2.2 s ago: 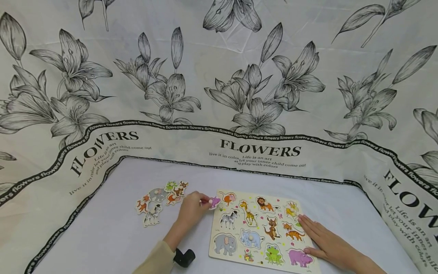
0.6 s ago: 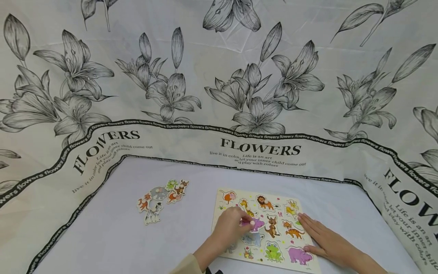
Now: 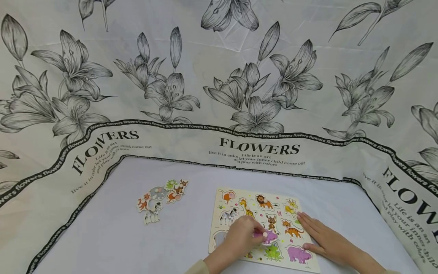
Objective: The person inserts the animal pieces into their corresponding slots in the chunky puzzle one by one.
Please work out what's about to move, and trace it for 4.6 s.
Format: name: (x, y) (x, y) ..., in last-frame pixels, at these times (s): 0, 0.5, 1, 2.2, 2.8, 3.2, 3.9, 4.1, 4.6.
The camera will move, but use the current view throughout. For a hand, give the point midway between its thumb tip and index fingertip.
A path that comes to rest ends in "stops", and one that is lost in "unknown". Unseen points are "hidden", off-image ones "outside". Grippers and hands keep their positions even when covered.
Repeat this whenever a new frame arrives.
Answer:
purple hippo puzzle piece: (268, 237) (273, 242) (280, 245) (299, 255) (301, 255) stops
left hand: (272, 234) (277, 239) (285, 243) (304, 251) (305, 251) (307, 252) stops

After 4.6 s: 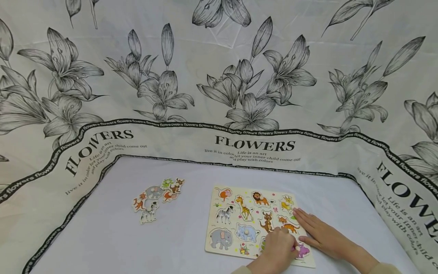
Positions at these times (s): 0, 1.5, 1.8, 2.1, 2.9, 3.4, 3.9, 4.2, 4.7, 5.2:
left hand: (305, 247) (304, 246) (300, 243) (296, 239) (277, 231) (262, 228) (240, 222) (226, 217) (210, 220) (195, 215)

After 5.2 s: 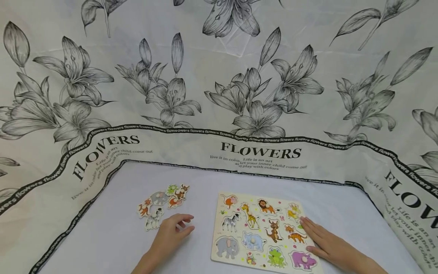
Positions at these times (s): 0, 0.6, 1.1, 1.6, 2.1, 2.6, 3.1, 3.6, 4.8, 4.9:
left hand: (201, 221) (179, 207) (166, 196) (156, 194) (153, 200) (154, 204) stops

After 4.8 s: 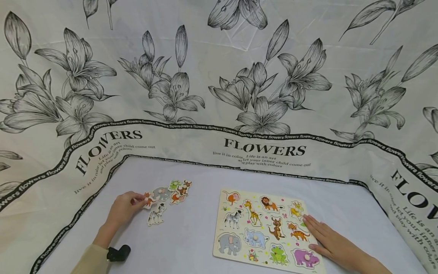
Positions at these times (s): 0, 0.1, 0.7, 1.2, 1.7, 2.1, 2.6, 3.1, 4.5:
orange tiger puzzle piece: (148, 200) (148, 200) (157, 203) (167, 205) (177, 207) (186, 208) (195, 208) (203, 207) (235, 212)
left hand: (153, 200) (154, 200) (163, 203) (174, 206) (183, 207) (192, 210) (200, 208) (208, 207) (239, 210)

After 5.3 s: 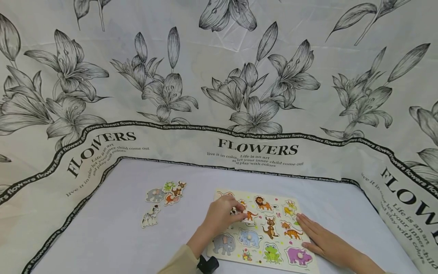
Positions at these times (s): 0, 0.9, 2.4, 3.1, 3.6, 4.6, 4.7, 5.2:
orange tiger puzzle piece: (247, 215) (267, 222) (292, 230) (294, 231) stops
left hand: (252, 213) (271, 219) (294, 226) (297, 228) stops

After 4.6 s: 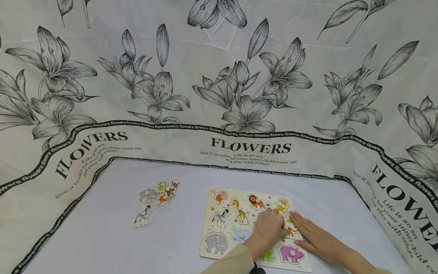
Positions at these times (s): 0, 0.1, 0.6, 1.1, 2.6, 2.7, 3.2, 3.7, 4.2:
left hand: (291, 227) (291, 227) (290, 229) (290, 229) (290, 228) (290, 227) (287, 222) (282, 221) (268, 217)

